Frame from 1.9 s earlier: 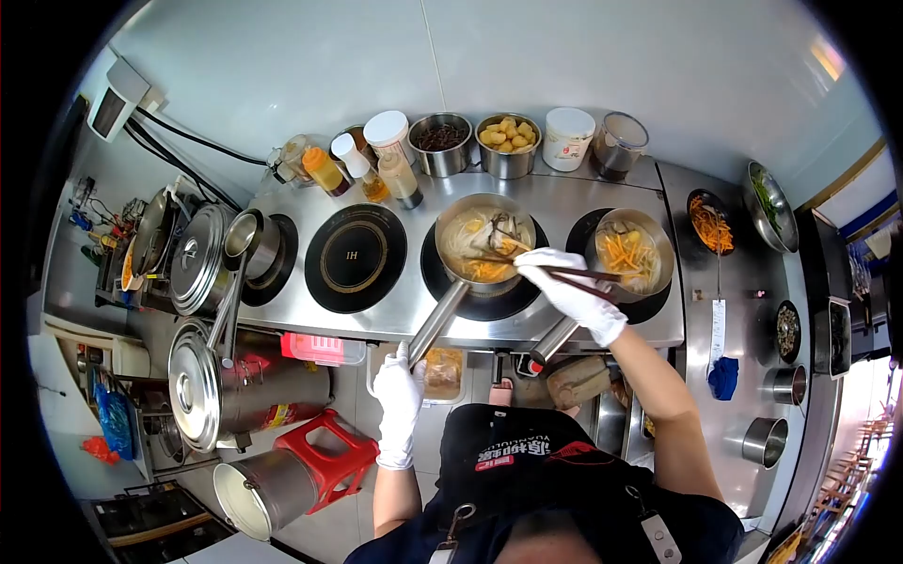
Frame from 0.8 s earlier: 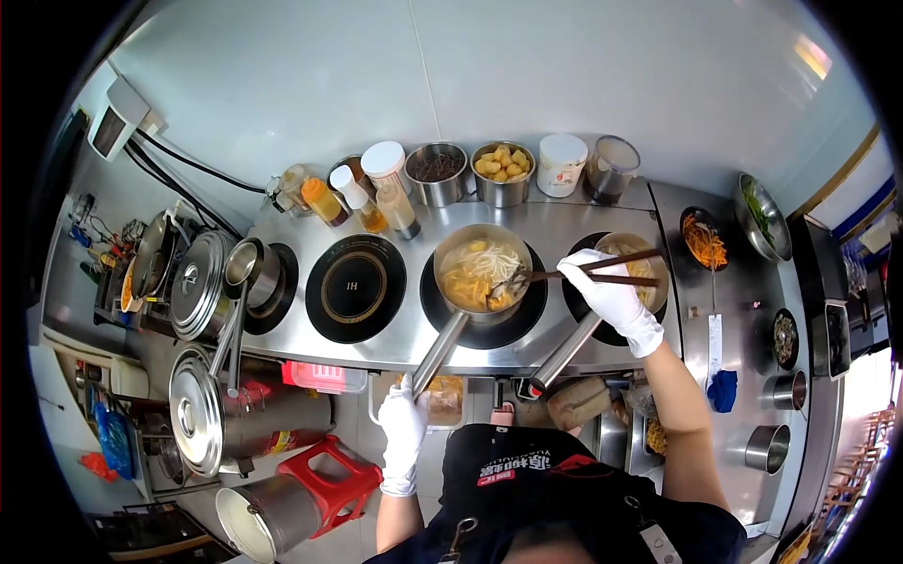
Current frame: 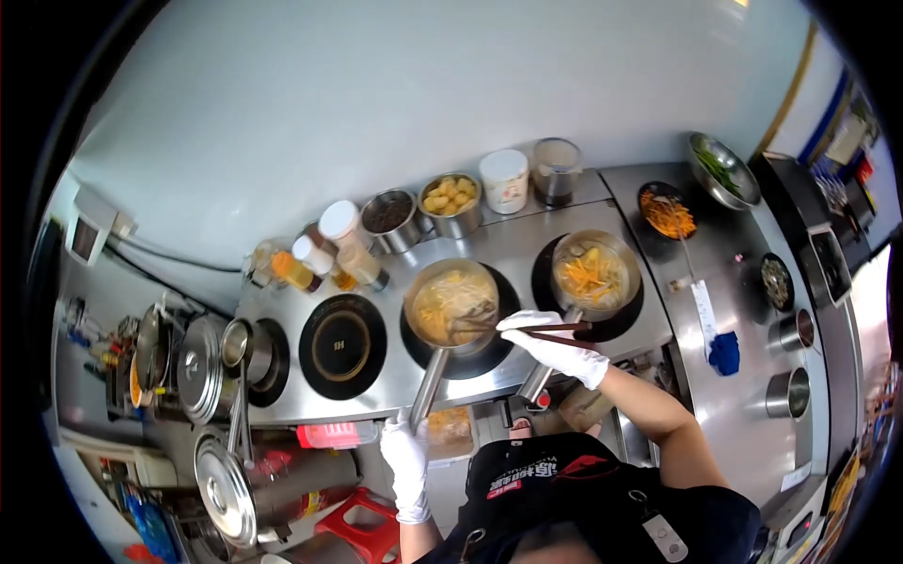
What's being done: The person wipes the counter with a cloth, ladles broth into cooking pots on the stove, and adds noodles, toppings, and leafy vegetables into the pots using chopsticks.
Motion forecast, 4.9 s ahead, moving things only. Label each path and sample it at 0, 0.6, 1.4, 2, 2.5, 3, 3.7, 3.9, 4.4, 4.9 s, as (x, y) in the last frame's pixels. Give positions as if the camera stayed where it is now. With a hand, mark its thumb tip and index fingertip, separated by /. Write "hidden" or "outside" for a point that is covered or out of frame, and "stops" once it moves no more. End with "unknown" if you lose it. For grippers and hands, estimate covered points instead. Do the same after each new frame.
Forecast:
long dark wooden chopsticks: (528, 331) (660, 309) (687, 291) (686, 290) (687, 289) (667, 293) (662, 291) (690, 285) (683, 297) (688, 288)
left hand: (423, 421)/(402, 411) (535, 381)/(521, 366) (544, 381)/(532, 364) stops
right hand: (510, 330)/(506, 325) (649, 306)/(646, 301) (675, 284)/(675, 282) (677, 285)/(677, 282) (676, 284)/(675, 279) (657, 290)/(655, 284) (648, 290)/(648, 285) (675, 278)/(674, 276) (674, 292)/(673, 289) (673, 280)/(671, 279)

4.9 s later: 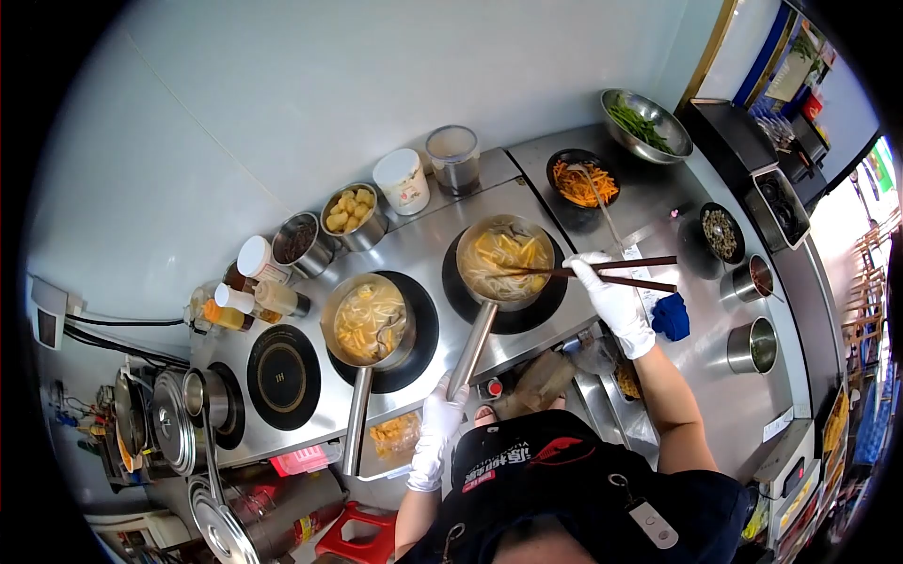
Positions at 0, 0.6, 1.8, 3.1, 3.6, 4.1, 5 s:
long dark wooden chopsticks: (593, 272) (603, 279) (435, 323) (421, 313) (413, 315) (416, 316) (478, 300)
left hand: (464, 387)/(453, 373) (467, 389)/(460, 376) (350, 434)/(326, 431) (334, 437)/(317, 435) (334, 439)/(320, 438) (349, 441)/(333, 438) (343, 413)/(331, 405)
right hand: (573, 267)/(571, 265) (582, 276)/(581, 275) (425, 332)/(420, 326) (408, 312)/(406, 307) (402, 316)/(401, 310) (403, 318)/(402, 313) (475, 283)/(467, 290)

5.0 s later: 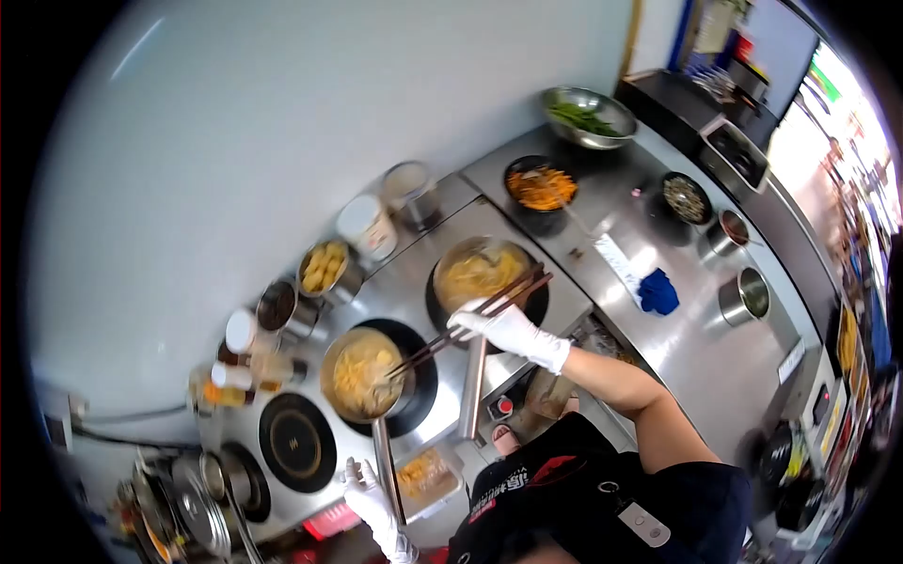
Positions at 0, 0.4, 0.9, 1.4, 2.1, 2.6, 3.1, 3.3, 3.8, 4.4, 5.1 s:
long dark wooden chopsticks: (466, 327) (687, 171) (636, 110) (647, 103) (660, 94) (626, 98) (652, 104) (659, 104) (668, 78) (484, 212) (500, 255)
small bunch of leafy greens: hidden hidden hidden hidden hidden hidden (581, 105) (589, 97) (598, 63) (372, 294) (382, 389)
left hand: (363, 465)/(350, 460) (411, 402)/(396, 400) (471, 353)/(457, 355) (493, 335)/(477, 338) (487, 346)/(474, 346) (493, 350)/(479, 352) (492, 352)/(480, 350) (492, 352)/(478, 350) (483, 367)/(470, 369) (421, 455)/(408, 452) (395, 454)/(388, 450)
right hand: (459, 312)/(453, 321) (659, 149)/(649, 145) (624, 104)/(622, 104) (642, 96)/(639, 95) (669, 88)/(665, 89) (618, 91)/(616, 93) (660, 96)/(658, 97) (676, 100)/(673, 101) (694, 78)/(689, 77) (513, 183)/(499, 191) (495, 246)/(486, 248)

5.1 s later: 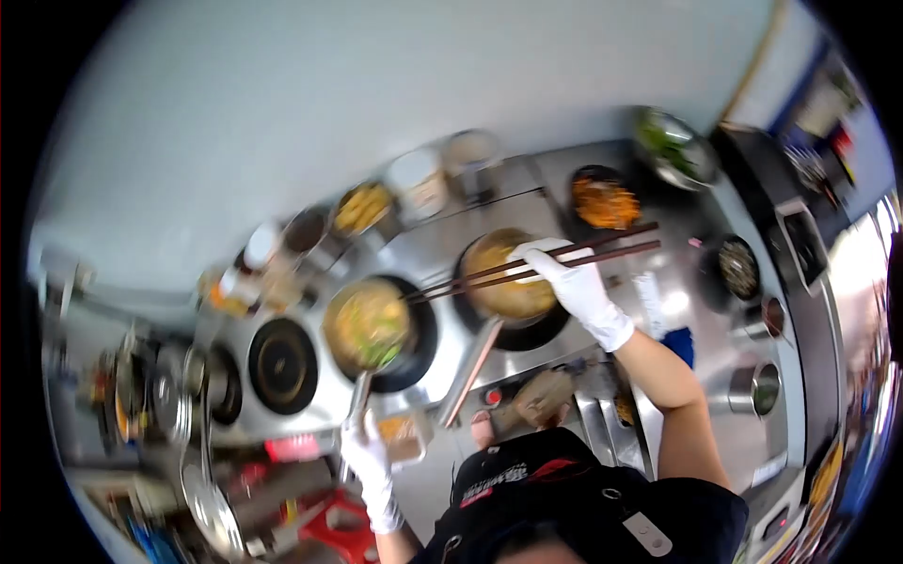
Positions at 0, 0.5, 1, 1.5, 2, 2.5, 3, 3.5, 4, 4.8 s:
long dark wooden chopsticks: (536, 266) (732, 165) (726, 153) (772, 155) (646, 150) (458, 295) (748, 237) (723, 157) (728, 156) (785, 153)
sprig of leafy greens: hidden hidden hidden (716, 99) (512, 109) (367, 315) hidden hidden hidden hidden
left hand: (368, 416)/(363, 409) (452, 364)/(440, 360) (477, 360)/(465, 358) (478, 351)/(467, 344) (420, 394)/(409, 386) (367, 430)/(358, 424) (424, 370)/(416, 365) (489, 343)/(477, 338) (510, 334)/(499, 329) (495, 351)/(487, 343)
right hand: (534, 256)/(525, 254) (727, 156)/(725, 153) (724, 144)/(721, 143) (780, 151)/(774, 145) (714, 170)/(691, 159) (446, 291)/(440, 292) (730, 208)/(719, 201) (715, 147)/(713, 144) (723, 143)/(719, 144) (802, 159)/(795, 153)

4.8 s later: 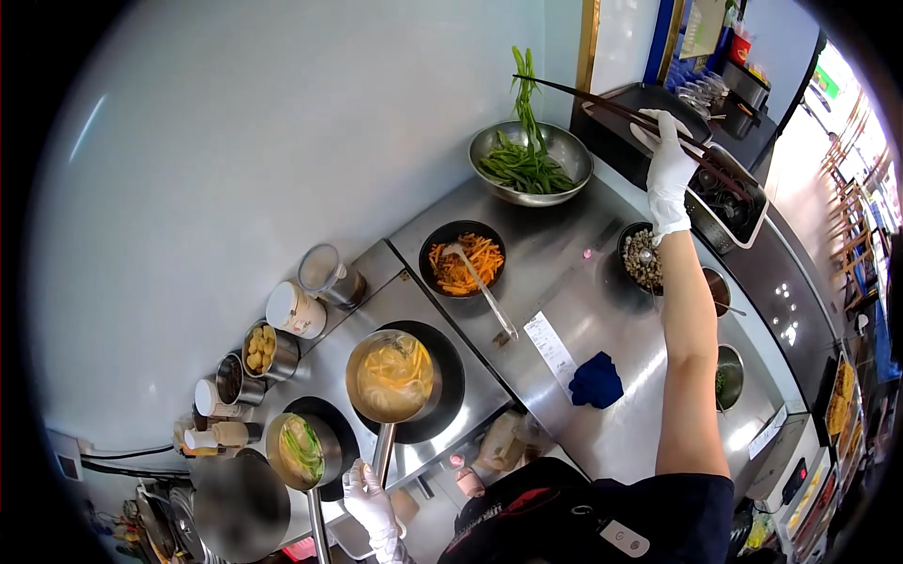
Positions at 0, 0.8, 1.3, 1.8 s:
long dark wooden chopsticks: (635, 120) (434, 372) (432, 414) (438, 423)
bunch of long green stems: (526, 96) (301, 384) (351, 418) (354, 415)
left hand: (367, 470)/(360, 464) (330, 522)/(325, 516) (322, 534)/(318, 528) (322, 533)/(316, 527)
right hand: (664, 114)/(651, 111) (485, 367)/(471, 361) (433, 409)/(429, 405) (433, 421)/(430, 416)

